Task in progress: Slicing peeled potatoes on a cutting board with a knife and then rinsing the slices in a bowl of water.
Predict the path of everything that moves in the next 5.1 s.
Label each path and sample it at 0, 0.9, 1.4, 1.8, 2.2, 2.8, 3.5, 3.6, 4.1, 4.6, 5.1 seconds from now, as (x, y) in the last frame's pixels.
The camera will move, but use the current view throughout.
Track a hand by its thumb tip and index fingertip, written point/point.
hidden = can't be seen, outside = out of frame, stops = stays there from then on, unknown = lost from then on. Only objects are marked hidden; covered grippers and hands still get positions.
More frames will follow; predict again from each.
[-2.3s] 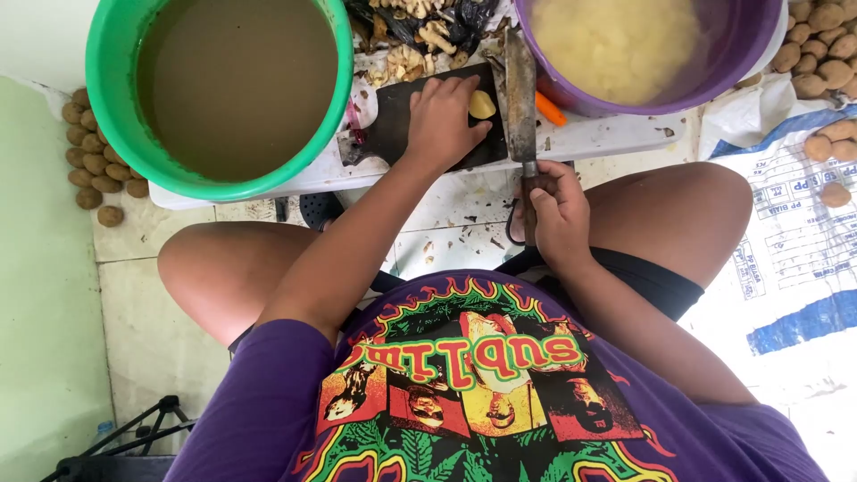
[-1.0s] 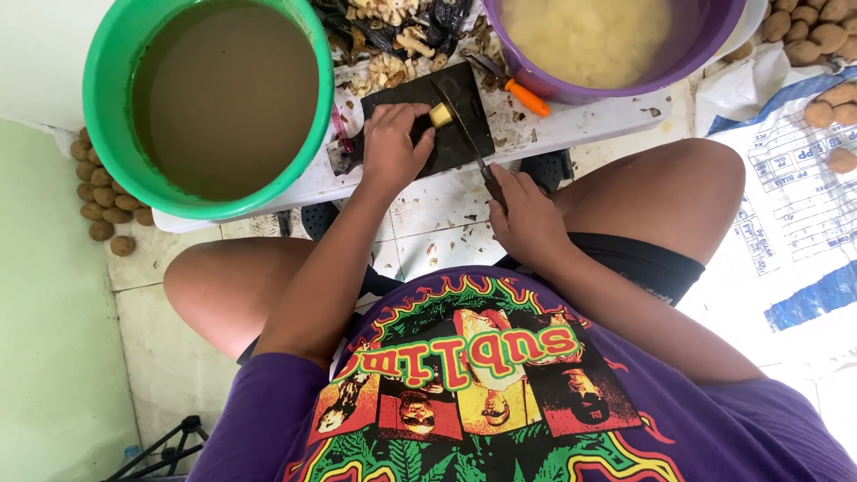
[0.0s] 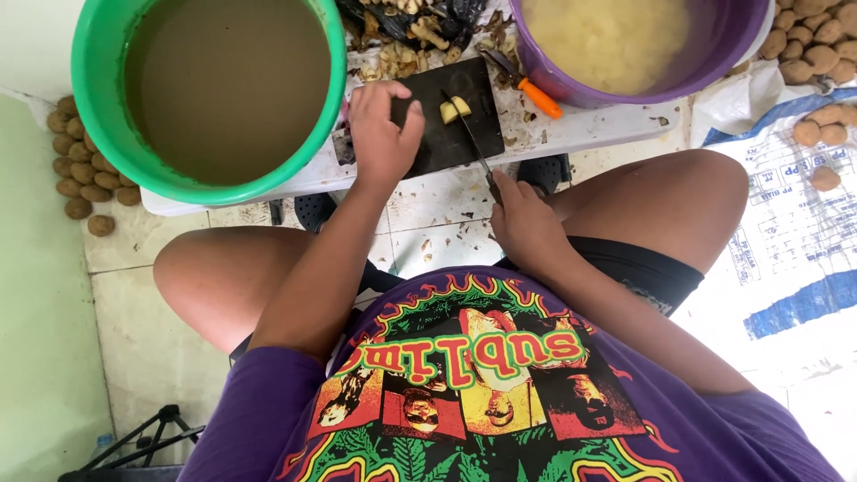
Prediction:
kitchen knife with dark handle: (478, 150) (479, 145) (469, 143) (463, 148) (458, 154) (452, 162) stops
peeled yellow potato piece: (450, 111) (428, 118) (420, 106) (417, 127) stops
left hand: (412, 104)/(406, 98) (426, 128)/(421, 114) (424, 108)/(422, 108) (428, 133)/(409, 122) (404, 134)/(404, 124) (410, 137)/(406, 126) (411, 138)/(408, 127) (409, 138)/(406, 127) (409, 135)/(414, 119) (412, 136)/(413, 119) (410, 134)/(411, 107)
right hand: (497, 206)/(497, 171) (499, 201)/(503, 164) (495, 206)/(497, 167) (489, 204)/(491, 168) (487, 207)/(486, 170) (486, 213)/(483, 178) (484, 217)/(478, 184) (480, 218)/(476, 186) (482, 217)/(475, 187) (485, 218)/(479, 189) (485, 217)/(480, 182)

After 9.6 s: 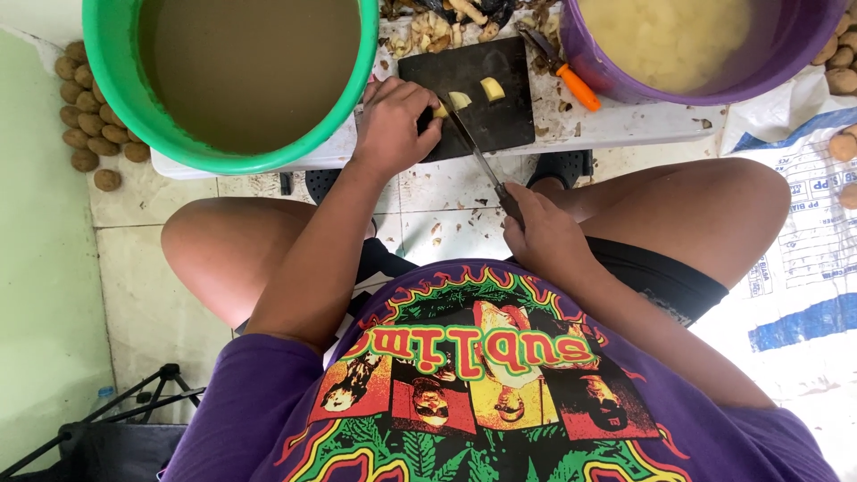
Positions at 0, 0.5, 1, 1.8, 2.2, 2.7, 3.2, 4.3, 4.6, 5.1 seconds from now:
left hand: (434, 118)/(433, 112) (436, 117)/(434, 111) (439, 117)/(439, 101) (434, 118)/(436, 110) (435, 117)/(435, 111) (436, 117)/(436, 113) (436, 118)/(435, 114) (439, 117)/(442, 106) (441, 118)/(449, 102) (433, 121)/(434, 115)

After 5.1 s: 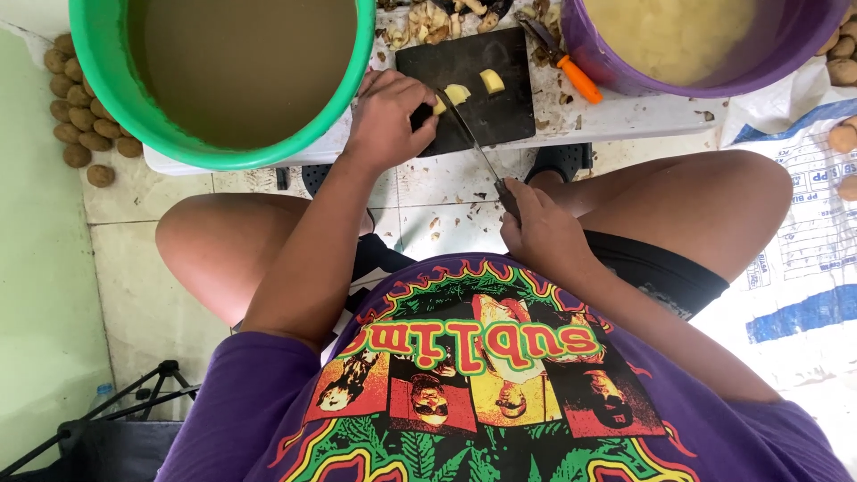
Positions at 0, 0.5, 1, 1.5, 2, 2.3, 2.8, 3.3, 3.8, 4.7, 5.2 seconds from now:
left hand: (430, 113)/(432, 107) (431, 111)/(427, 111) (432, 111)/(431, 106) (436, 114)/(446, 89) (435, 114)/(434, 93) (438, 117)/(442, 92) (440, 123)/(446, 88) (432, 114)/(432, 106) (433, 114)/(431, 108) (436, 112)/(440, 95) (433, 112)/(430, 106)

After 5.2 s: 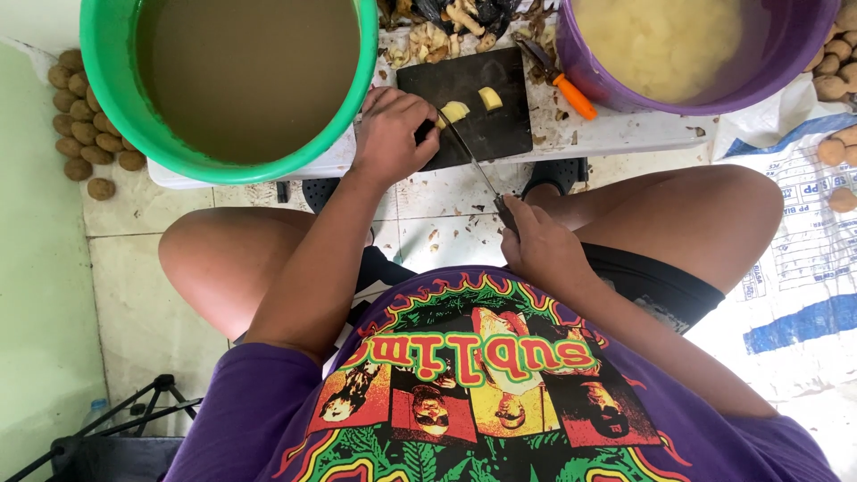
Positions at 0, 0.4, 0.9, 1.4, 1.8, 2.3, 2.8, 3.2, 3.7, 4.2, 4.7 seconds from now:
right hand: (509, 233)/(508, 198) (509, 234)/(507, 199) (503, 236)/(504, 200) (502, 234)/(500, 198) (504, 231)/(503, 199) (504, 232)/(506, 199) (503, 233)/(504, 201) (502, 231)/(501, 201) (500, 230)/(497, 199) (504, 225)/(502, 190) (492, 227)/(488, 186)

